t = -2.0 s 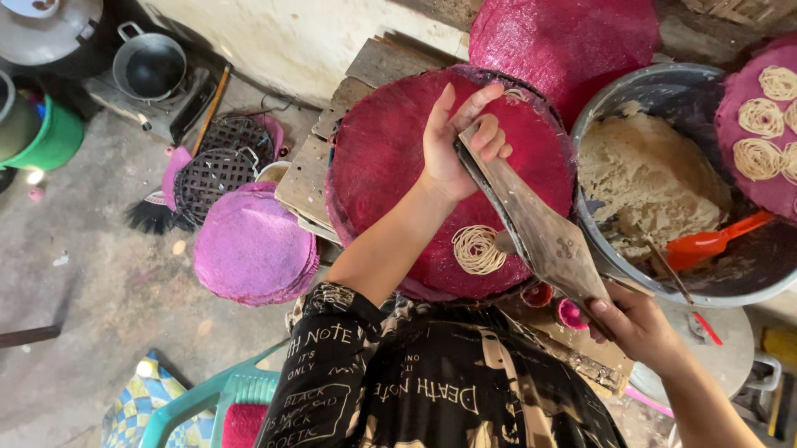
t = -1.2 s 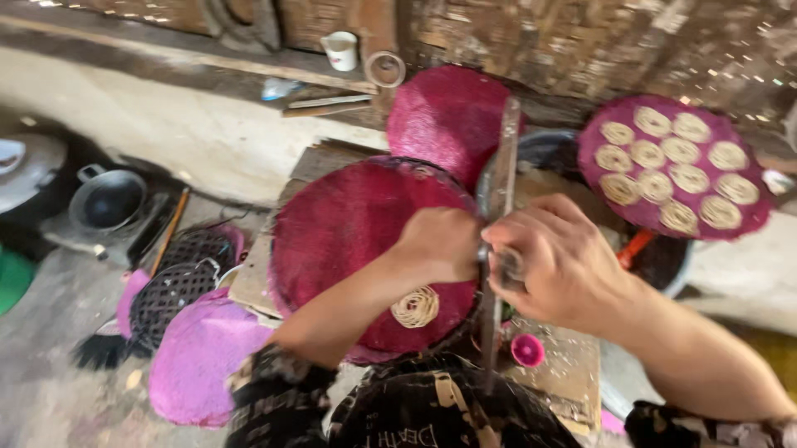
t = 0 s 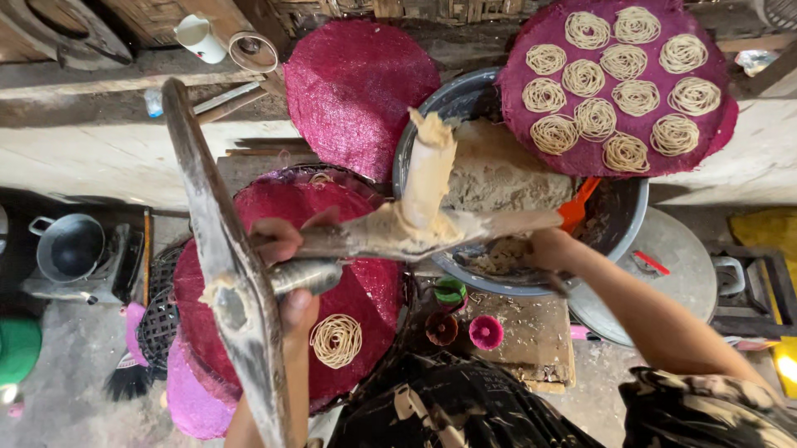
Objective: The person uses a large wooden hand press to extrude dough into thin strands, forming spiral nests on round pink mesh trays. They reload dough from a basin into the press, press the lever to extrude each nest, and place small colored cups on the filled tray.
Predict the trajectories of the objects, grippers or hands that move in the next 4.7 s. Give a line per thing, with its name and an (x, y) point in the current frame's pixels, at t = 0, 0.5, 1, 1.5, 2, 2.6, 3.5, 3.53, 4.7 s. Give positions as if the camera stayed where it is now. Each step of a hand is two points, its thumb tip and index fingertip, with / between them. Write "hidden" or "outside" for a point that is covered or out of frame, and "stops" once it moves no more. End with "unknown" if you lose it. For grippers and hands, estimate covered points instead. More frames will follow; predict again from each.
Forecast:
wooden press handle with metal barrel: (237, 299) (229, 319) (282, 336) (427, 238) (456, 226) (438, 202) (401, 182) (403, 180) (389, 182)
wooden press handle with plunger: (421, 229) (390, 260) (419, 301) (442, 283) (475, 258) (451, 252) (438, 260) (440, 259) (428, 256)
wooden dough stick: (557, 281) (616, 219) (577, 230) (589, 188) (615, 170) (615, 171) (546, 187) (545, 189) (578, 194)
left hand: (306, 300)/(284, 252) (298, 314)/(278, 275) (354, 335)/(333, 290) (430, 244)/(430, 219) (455, 233)/(456, 198) (437, 207)/(435, 188) (412, 153)/(434, 152) (417, 157)/(432, 153) (411, 176)/(421, 162)
right hand: (513, 257)/(520, 239) (598, 215)/(599, 216) (552, 243)/(541, 235) (616, 204)/(581, 210) (562, 215)/(560, 195) (597, 186)/(606, 179) (565, 208)/(573, 179) (566, 211)/(572, 180) (593, 209)/(595, 192)

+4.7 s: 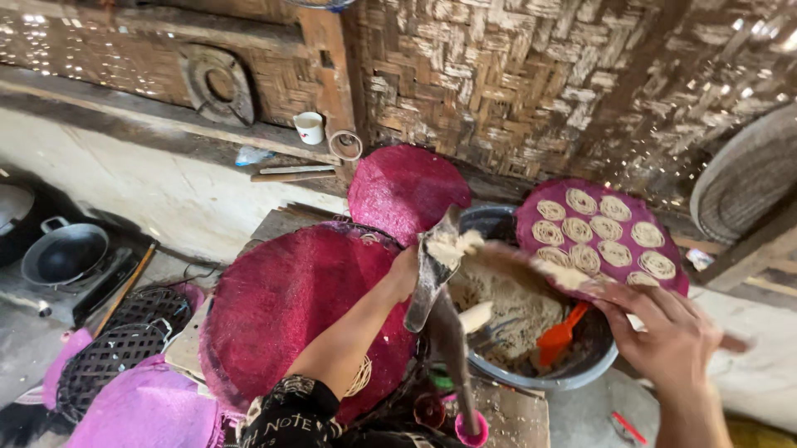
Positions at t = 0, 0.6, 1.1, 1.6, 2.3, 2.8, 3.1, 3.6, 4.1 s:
wooden press handle with metal barrel: (435, 259) (457, 268) (480, 268) (477, 266) (460, 260) (326, 242) (229, 367) (216, 415) (230, 394)
wooden press handle with plunger: (452, 330) (483, 323) (483, 330) (476, 336) (471, 332) (425, 348) (421, 334) (444, 285) (449, 285)
wooden dough stick: (592, 289) (551, 291) (548, 287) (540, 302) (534, 321) (512, 384) (512, 384) hidden hidden
left hand: (455, 257)/(463, 251) (475, 264)/(465, 236) (477, 268)/(473, 255) (479, 265)/(477, 249) (464, 257)/(460, 244) (364, 288)/(372, 258) (227, 411)/(263, 307) (234, 435)/(248, 368) (251, 418)/(247, 363)
right hand: (602, 301)/(606, 284) (567, 318)/(579, 305) (551, 311)/(559, 301) (547, 320)/(555, 310) (548, 336)/(552, 322) (488, 346)/(405, 362) (454, 354)/(390, 333) (434, 312)/(449, 247) (435, 310)/(449, 250)

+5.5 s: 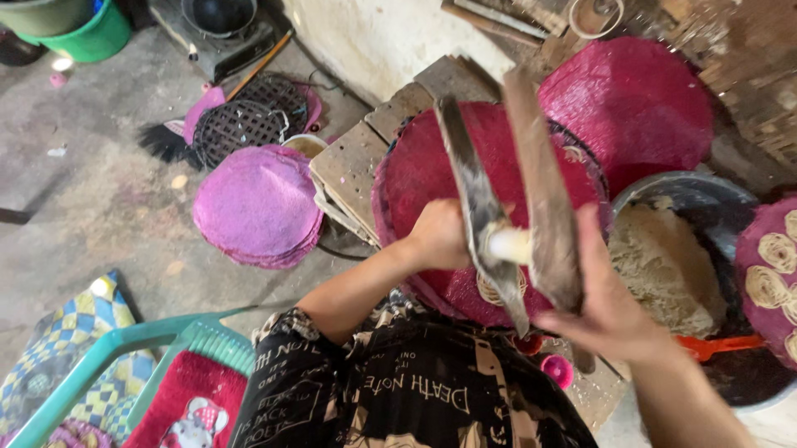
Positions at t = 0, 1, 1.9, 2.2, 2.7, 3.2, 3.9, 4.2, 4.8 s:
wooden press handle with metal barrel: (489, 236) (500, 260) (483, 276) (516, 276) (471, 204) (470, 219) (479, 230) (512, 175) (496, 155)
wooden press handle with plunger: (548, 230) (554, 247) (535, 281) (564, 277) (510, 196) (522, 218) (521, 228) (559, 164) (532, 138)
left hand: (495, 261)/(508, 223) (406, 102)/(443, 119) (389, 137)/(421, 164) (441, 128)/(462, 146) (370, 34)/(399, 57) (337, 36)/(382, 73) (379, 70)/(408, 108) outside outside
right hand: (528, 313)/(572, 216) (617, 319)/(581, 308) (595, 370)/(562, 334) (629, 362)/(591, 327) (568, 259)/(541, 248) (579, 302)/(561, 279) (575, 303)/(552, 279) (648, 240)/(581, 236) (582, 197)/(567, 212)

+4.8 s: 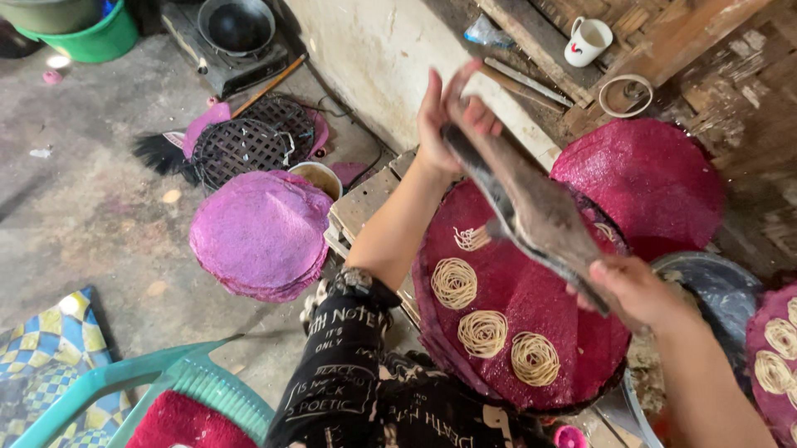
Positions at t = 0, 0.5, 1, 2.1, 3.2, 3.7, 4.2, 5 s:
wooden press handle with metal barrel: (513, 224) (498, 200) (491, 243) (514, 264) (526, 272) (600, 251) (656, 404) (583, 292)
wooden press handle with plunger: (548, 214) (536, 204) (520, 243) (551, 268) (550, 283) (631, 240) outside (748, 396)
left hand: (424, 62)/(478, 50) (406, 44)/(465, 33) (416, 92)/(468, 90) (455, 91)/(508, 96) (491, 115)/(548, 131) (590, 250)/(586, 230) (579, 378)/(586, 373) (616, 327)/(637, 289)
right hand: (585, 267)/(568, 276) (579, 260)/(566, 267) (554, 290)/(539, 299) (587, 323)/(579, 345) (568, 331)/(555, 322) (629, 306)/(607, 304) (747, 445)/(774, 432) (684, 382)/(698, 350)

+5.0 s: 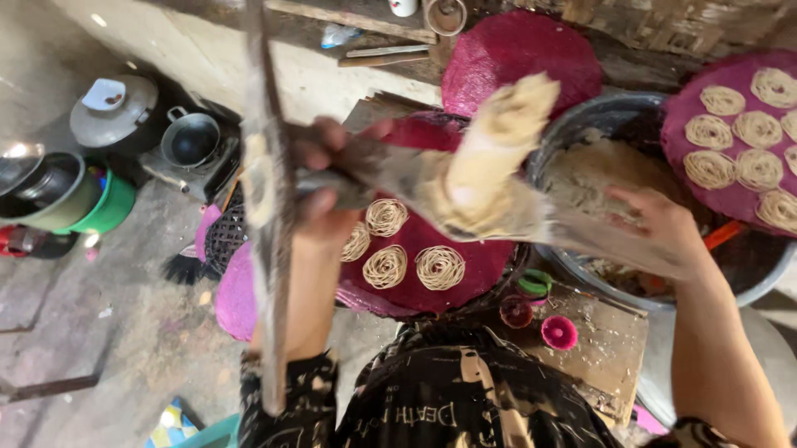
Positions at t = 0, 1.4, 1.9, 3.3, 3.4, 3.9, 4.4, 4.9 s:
wooden press handle with metal barrel: (268, 187) (400, 182) (376, 217) (424, 208) (425, 208) (423, 212) (443, 202) (579, 205)
wooden press handle with plunger: (473, 197) (528, 213) (511, 240) (521, 241) (521, 239) (520, 242) (517, 242) (579, 257)
wooden dough stick: hidden (637, 185) (624, 218) (690, 203) (689, 203) (617, 204) (643, 223) (757, 201)
left hand: (335, 199)/(319, 166) (453, 209)/(448, 177) (427, 245)/(425, 211) (455, 217)/(464, 199) (457, 217)/(464, 198) (463, 238)/(469, 207) (468, 232)/(469, 197) (579, 220)/(588, 189)
right hand: (606, 223)/(606, 189) (592, 200)/(603, 188) (600, 242)/(585, 231) (626, 193)/(630, 196) (625, 196)/(630, 199) (596, 213)/(586, 196) (639, 241)/(630, 232) (784, 214)/(769, 201)

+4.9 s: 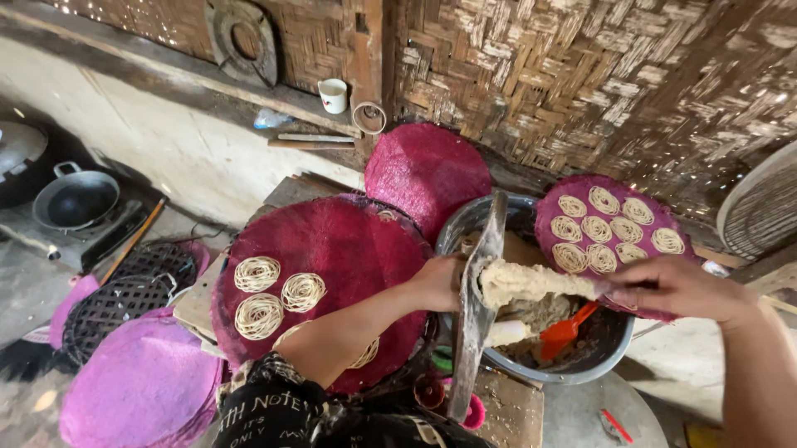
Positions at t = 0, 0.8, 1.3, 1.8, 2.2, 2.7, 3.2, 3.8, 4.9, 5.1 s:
wooden press handle with metal barrel: (477, 289) (466, 264) (461, 271) (446, 256) (468, 277) (443, 246) (476, 257) (512, 265) (363, 221) (354, 282)
wooden press handle with plunger: (479, 336) (459, 322) (453, 331) (457, 327) (457, 331) (460, 315) (475, 326) (493, 332) (446, 326) (456, 308)
wooden dough stick: (595, 289) (611, 253) (601, 290) (579, 276) (594, 276) (575, 270) (546, 278) (553, 274) hidden hidden
left hand: (477, 302)/(483, 275) (466, 274)/(464, 254) (460, 282)/(458, 261) (464, 258)/(464, 236) (468, 290)/(464, 271) (461, 252)/(462, 234) (469, 265)/(468, 243) (508, 275)/(507, 249) (399, 264)/(411, 237) (368, 319)/(388, 262)
right hand: (618, 299)/(608, 289) (619, 269)/(626, 260) (569, 300)/(564, 283) (587, 291)/(598, 268) (530, 286)/(554, 284) (587, 281)/(601, 273) (543, 295)/(558, 288) (552, 288)/(562, 283) (515, 344)/(433, 325) (523, 329)/(412, 329)

